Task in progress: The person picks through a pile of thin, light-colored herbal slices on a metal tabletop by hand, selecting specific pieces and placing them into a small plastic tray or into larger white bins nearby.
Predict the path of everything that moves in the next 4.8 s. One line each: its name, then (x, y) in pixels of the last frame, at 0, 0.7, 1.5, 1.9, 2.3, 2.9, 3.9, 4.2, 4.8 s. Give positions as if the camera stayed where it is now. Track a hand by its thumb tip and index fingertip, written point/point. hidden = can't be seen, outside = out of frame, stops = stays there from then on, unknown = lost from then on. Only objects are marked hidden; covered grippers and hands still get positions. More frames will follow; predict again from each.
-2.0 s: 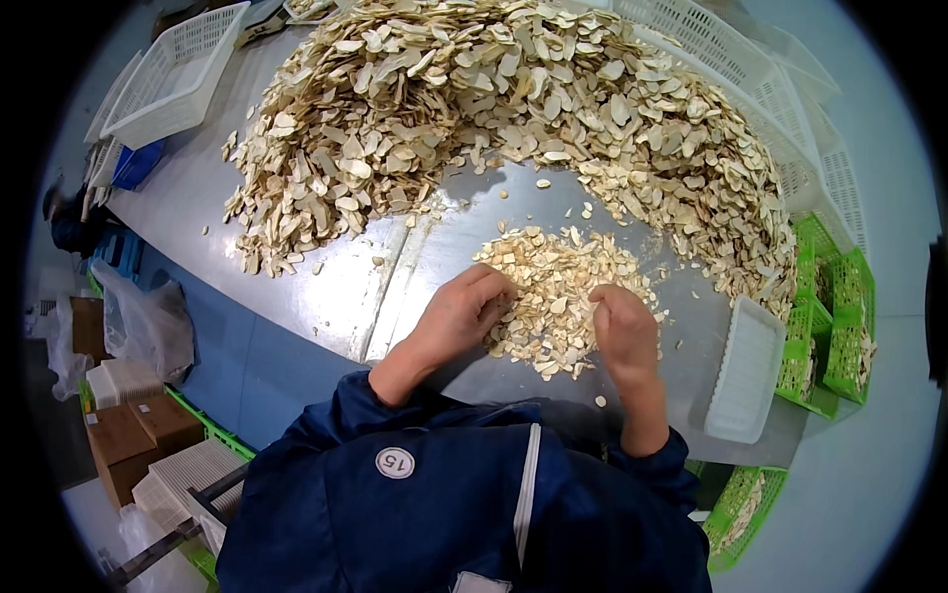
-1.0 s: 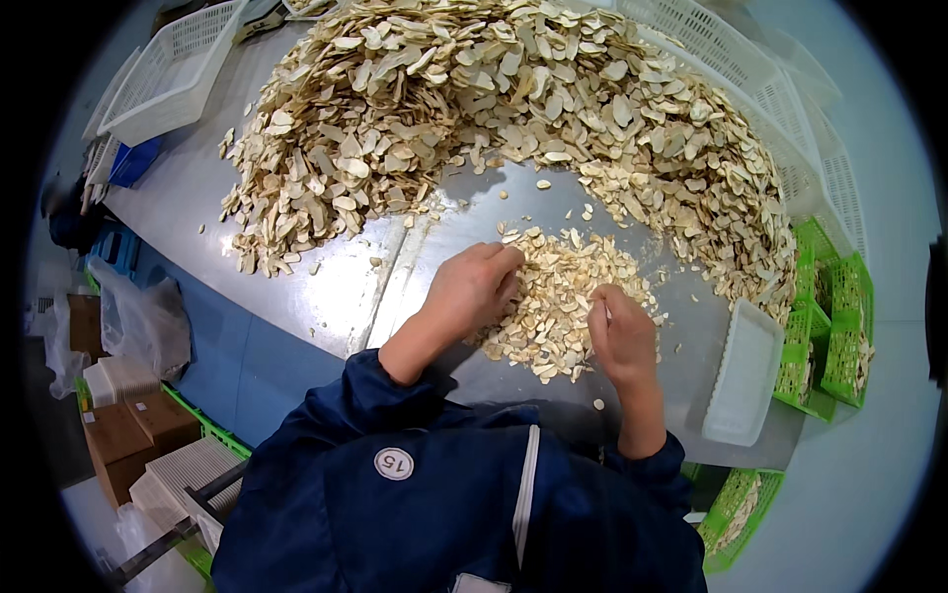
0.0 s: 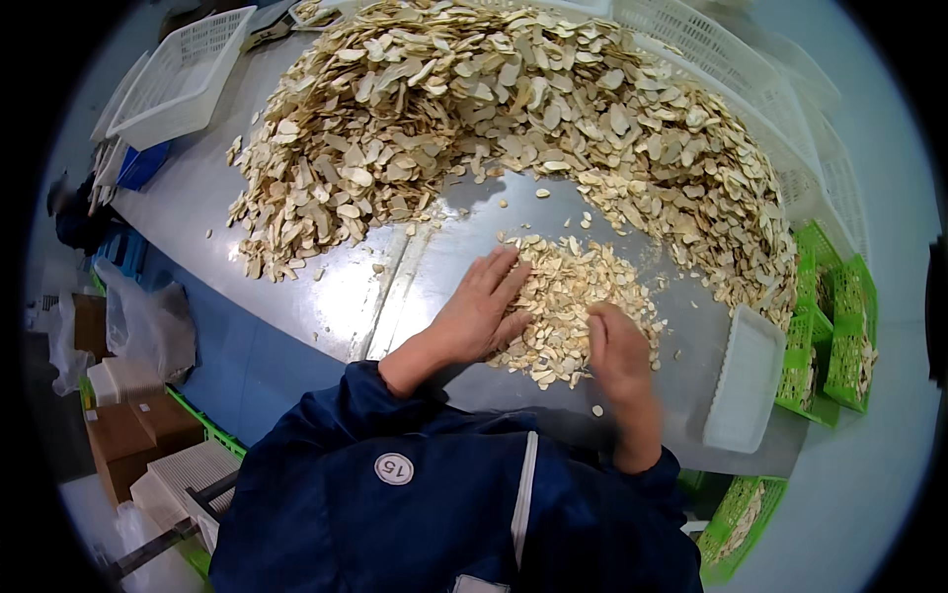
left hand: (523, 313)/(525, 261) (556, 283)/(577, 264) (535, 297)/(558, 276) (545, 223)/(559, 203) (538, 220)/(532, 216) (589, 328)/(599, 307) (549, 300)/(550, 288) (549, 312)/(547, 302) (506, 298)/(525, 288)
right hand: (603, 319)/(598, 308) (629, 301)/(629, 289) (616, 328)/(620, 307) (624, 326)/(630, 315) (630, 336)/(631, 314) (615, 328)/(619, 315) (614, 340)/(617, 325) (573, 321)/(581, 293) (575, 319)/(576, 302)

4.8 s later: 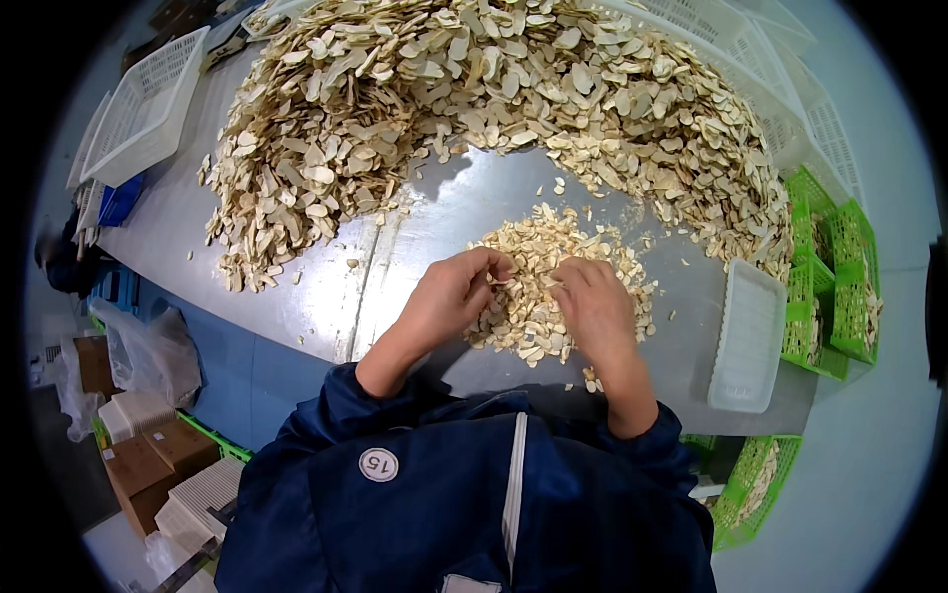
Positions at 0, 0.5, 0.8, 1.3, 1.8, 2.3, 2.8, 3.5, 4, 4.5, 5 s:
left hand: (482, 277)/(501, 264) (486, 275)/(501, 252) (515, 280)/(525, 259) (477, 296)/(494, 274) (509, 324)/(511, 310) (491, 303)/(507, 281) (498, 336)/(495, 278) (554, 343)/(564, 328) (500, 298)/(503, 288) (559, 326)/(560, 307) (522, 297)/(526, 284)
right hand: (558, 290)/(557, 272) (562, 286)/(566, 274) (589, 283)/(590, 266) (558, 292)/(557, 276) (592, 291)/(592, 275) (573, 299)/(579, 283) (597, 296)/(592, 274) (606, 295)/(611, 284) (581, 306)/(580, 297) (602, 296)/(603, 284) (584, 292)/(591, 281)

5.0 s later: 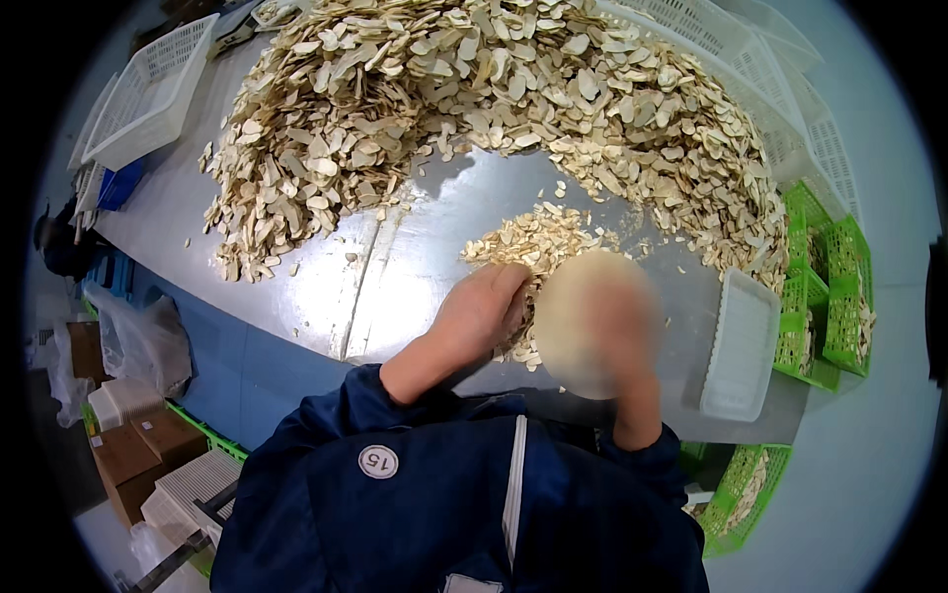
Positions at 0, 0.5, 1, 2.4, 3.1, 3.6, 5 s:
small pile of herbal slices: (542, 273) (560, 282) (568, 287) (548, 284) (552, 278) (546, 283) (538, 286)
left hand: (522, 297)/(526, 284) (537, 315)/(548, 295) (534, 315)/(535, 297) (481, 290)/(484, 270) (480, 302)/(488, 295) (496, 293)/(493, 275) (494, 290)/(493, 271)
right hand: (583, 295)/(590, 285) (601, 303)/(601, 292) (606, 385)/(610, 367) (572, 298)/(574, 289) (545, 320)/(555, 309) (570, 289)/(575, 284) (552, 265)/(555, 251)

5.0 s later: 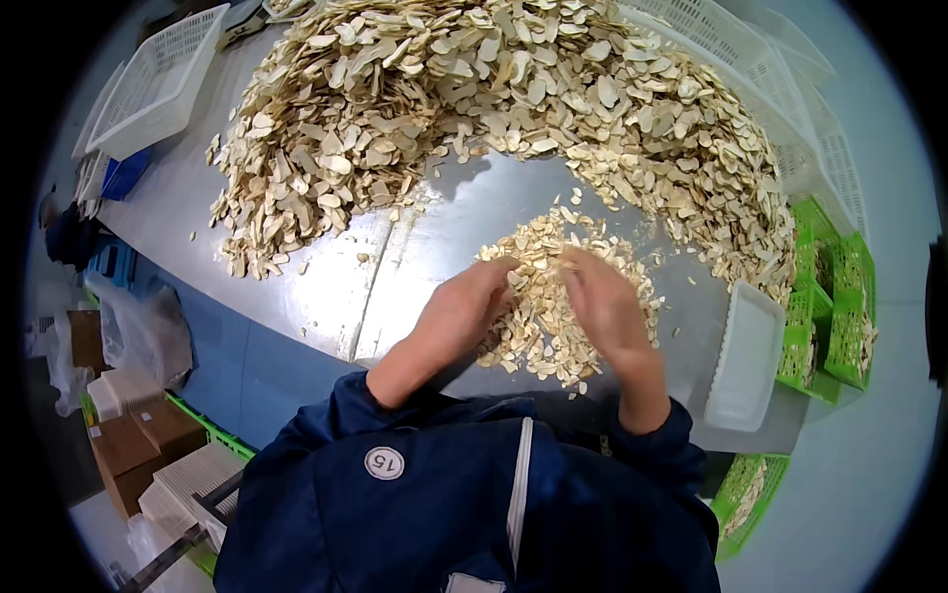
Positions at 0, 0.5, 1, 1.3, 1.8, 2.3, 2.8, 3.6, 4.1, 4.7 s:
small pile of herbal slices: (551, 294) (558, 294) (556, 293) (561, 293) (562, 294) (562, 296) (554, 294) (559, 293) (572, 287) (558, 304)
left hand: (506, 296)/(506, 277) (497, 306)/(511, 292) (491, 317)/(511, 296) (515, 337)/(532, 287) (515, 251)/(519, 238) (518, 289)/(535, 273) (502, 279)/(505, 262) (520, 289)/(519, 277) (522, 302)/(528, 289) (549, 300)/(541, 240)
right hand: (565, 273)/(568, 259) (598, 297)/(595, 290) (588, 272)/(590, 262) (604, 286)/(601, 276) (570, 315)/(567, 301) (590, 297)/(588, 284) (554, 284)/(559, 276) (559, 296)/(563, 284) (547, 308)/(545, 293) (573, 273)/(591, 236)

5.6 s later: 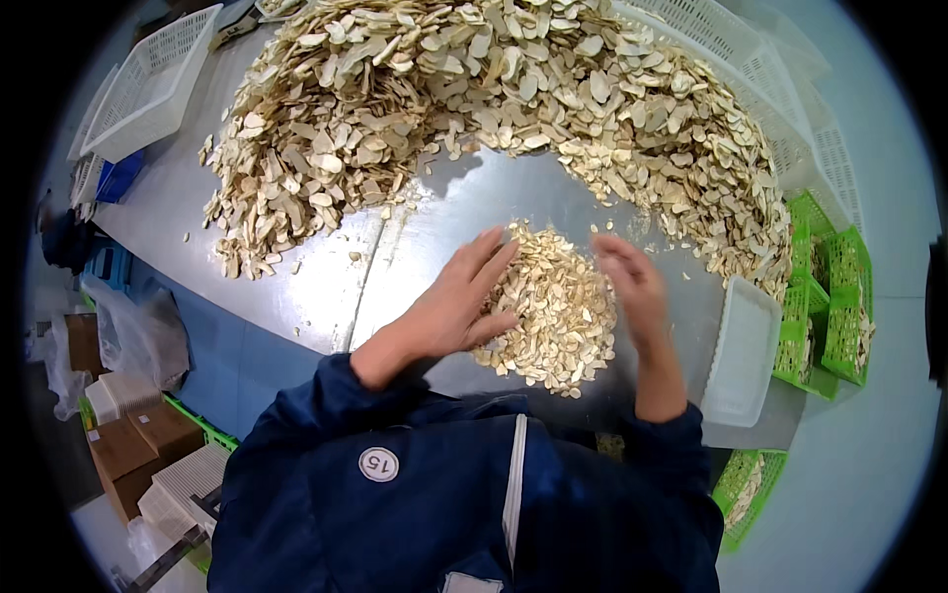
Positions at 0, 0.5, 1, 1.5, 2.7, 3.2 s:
left hand: (516, 325)/(513, 243) (540, 357)/(553, 285) (553, 403)/(593, 389) (507, 282)/(536, 260) (533, 342)/(540, 326) (525, 314)/(536, 299)
right hand: (608, 258)/(600, 239) (586, 294)/(596, 271) (622, 304)/(618, 287) (582, 293)/(586, 275) (608, 322)/(609, 310) (627, 298)/(636, 288)

